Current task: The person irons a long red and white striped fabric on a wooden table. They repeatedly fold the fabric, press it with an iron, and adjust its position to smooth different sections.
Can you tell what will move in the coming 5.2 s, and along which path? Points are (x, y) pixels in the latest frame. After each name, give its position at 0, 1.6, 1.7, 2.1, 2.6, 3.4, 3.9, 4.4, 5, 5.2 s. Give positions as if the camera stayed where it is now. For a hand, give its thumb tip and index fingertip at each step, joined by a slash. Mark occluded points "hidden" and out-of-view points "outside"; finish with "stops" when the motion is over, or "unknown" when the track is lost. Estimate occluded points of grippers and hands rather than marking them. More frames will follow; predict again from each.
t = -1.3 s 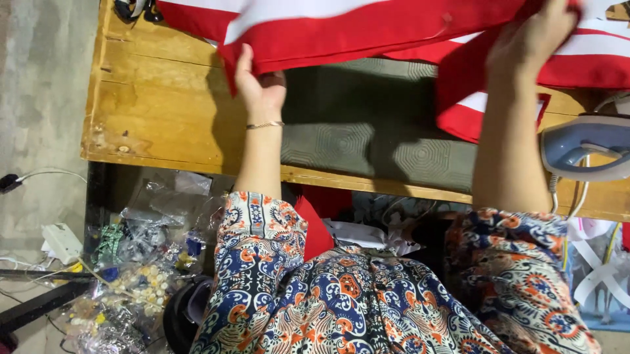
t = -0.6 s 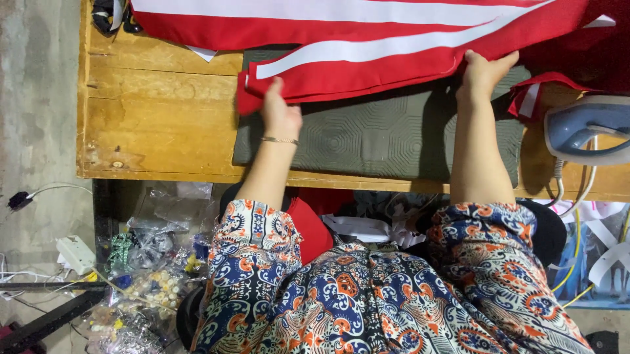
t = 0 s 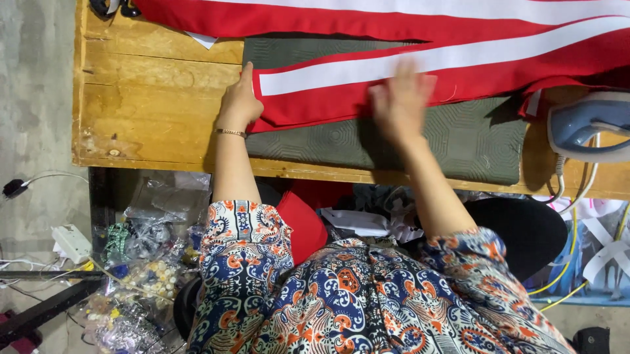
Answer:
blue and white electric iron: (593, 128) hidden (577, 60) (365, 82) (364, 67) (338, 56) (415, 60) (315, 79) (450, 72) (374, 78)
red fabric strip with white stripe: (482, 61) (501, 69) (497, 64) (486, 62) (483, 61) (483, 62) (508, 49) (479, 63) (469, 74) (455, 75)
left hand: (248, 103)/(247, 62) (287, 93)/(277, 77) (292, 94)/(276, 68) (291, 94)/(278, 68) (297, 98)/(270, 64) (285, 92)/(276, 89) (276, 93)/(279, 93) (255, 61)/(262, 46) (275, 72)/(283, 50) (284, 62)/(287, 43)

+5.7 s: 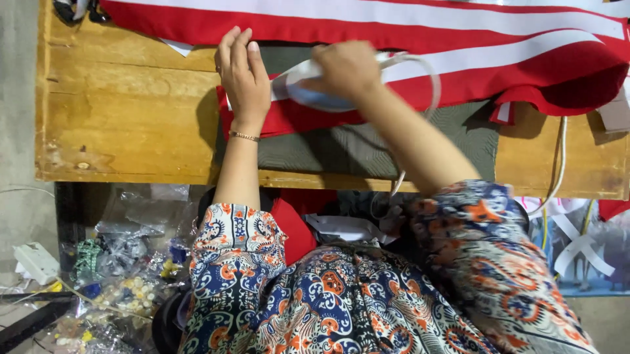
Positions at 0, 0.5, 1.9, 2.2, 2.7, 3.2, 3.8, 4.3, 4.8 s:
blue and white electric iron: (320, 84) (407, 79) (407, 77) (323, 82) (401, 65) (422, 62) (329, 72) (405, 64) (318, 72)
red fabric strip with white stripe: (458, 71) (458, 71) (483, 70) (449, 76) (496, 53) (501, 52) (459, 67) (481, 53) (467, 61)
left hand: (251, 45)/(250, 31) (259, 46)/(259, 30) (250, 85)/(233, 59) (247, 79)/(241, 63) (264, 90)/(242, 71) (267, 102)/(234, 58) (259, 83)/(252, 86) (258, 86)/(252, 95) (245, 76)/(241, 73)
right hand: (297, 85)/(325, 67) (396, 78)/(433, 59) (399, 76)/(437, 55) (310, 84)/(347, 61) (376, 60)/(405, 48) (406, 55)/(442, 36) (313, 69)/(343, 47) (395, 64)/(431, 42) (290, 69)/(324, 54)

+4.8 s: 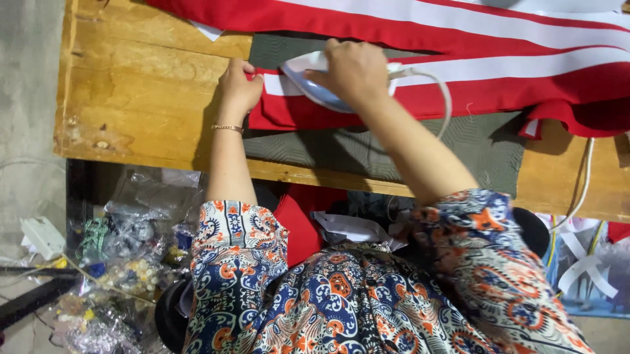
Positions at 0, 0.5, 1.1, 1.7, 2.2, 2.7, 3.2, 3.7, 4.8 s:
blue and white electric iron: (330, 81) (446, 87) (605, 115) (616, 178) (595, 168) (620, 198) stops
red fabric strip with white stripe: (482, 82) (517, 80) (412, 106) (369, 109) (346, 102) (350, 104) (330, 94) (385, 15) (428, 62)
left hand: (257, 76)/(253, 73) (274, 89)/(240, 45) (153, 91)/(177, 81) (221, 74)/(233, 66) (193, 86)/(196, 88) (212, 78)/(204, 84) (149, 45)/(146, 34) outside (238, 1)/(241, 8)
right hand: (302, 73)/(337, 60) (424, 70)/(464, 61) (596, 132)/(628, 114) (567, 187)/(603, 195) (555, 180)/(586, 190) (511, 163)/(519, 175) (493, 58)/(501, 62) unknown

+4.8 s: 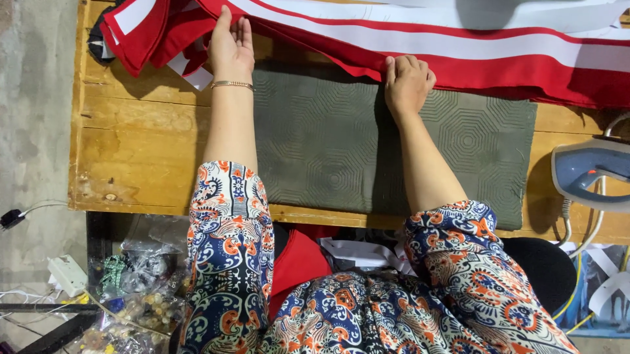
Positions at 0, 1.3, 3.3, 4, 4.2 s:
red fabric strip with white stripe: (413, 51) outside stops
plain red fabric strip: hidden (278, 188) (273, 64) (259, 73) (280, 65)
left hand: (224, 8)/(229, 15) (294, 156)/(296, 148) (59, 22)/outside (260, 75)/(247, 86) (247, 63)/(236, 75)
right hand: (390, 58)/(392, 72) (340, 123)/(339, 106) (399, 82)/(404, 78) (422, 117)/(425, 105) (445, 80)/(446, 73)

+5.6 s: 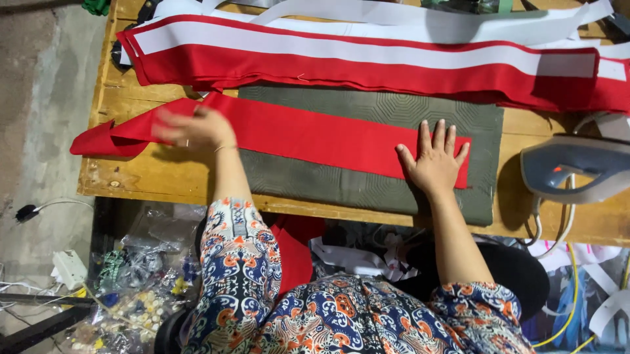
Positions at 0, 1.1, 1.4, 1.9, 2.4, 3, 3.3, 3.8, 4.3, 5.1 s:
plain red fabric strip: (271, 128) (279, 124) (282, 150) stops
white fabric strip: (404, 15) outside (351, 98) (348, 171) (254, 122) (243, 151) (242, 154) (231, 166) stops
left hand: (195, 114)/(156, 112) outside (360, 94)/(353, 99) (358, 193)/(351, 183) (186, 119)/(197, 110) (393, 170)/(392, 137) (364, 175)/(352, 154) (337, 153)/(327, 148) (341, 150)/(327, 147) (333, 141)/(325, 141)
right hand: (398, 148)/(424, 124) (397, 139)/(422, 116) (405, 116)/(370, 115) (424, 143)/(426, 143) (441, 146)/(433, 136) (422, 152)/(419, 160) (458, 154)/(460, 167) (460, 169)/(470, 165) (467, 174)/(470, 171) (468, 177)/(469, 174)

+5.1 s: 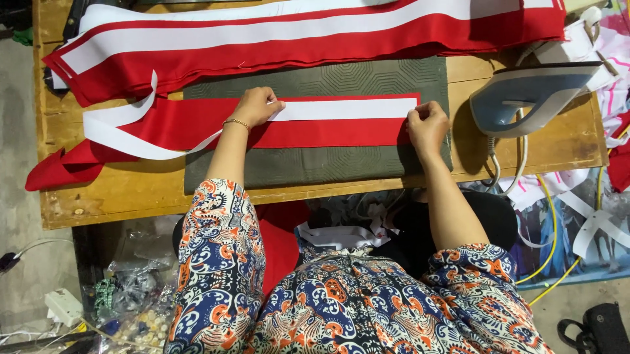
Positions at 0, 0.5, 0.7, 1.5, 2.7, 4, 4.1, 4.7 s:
white fabric strip: (192, 150) (195, 145) (199, 140) (197, 140) (204, 133) stops
left hand: (282, 106)/(275, 107) (292, 105)/(292, 106) (313, 120)/(297, 103) (315, 118)/(297, 105) (335, 124)/(325, 102) stops
right hand: (414, 114)/(415, 111) (412, 112)/(411, 109) (411, 110)/(410, 107) (412, 108)/(411, 105) (404, 112)/(412, 105) stops

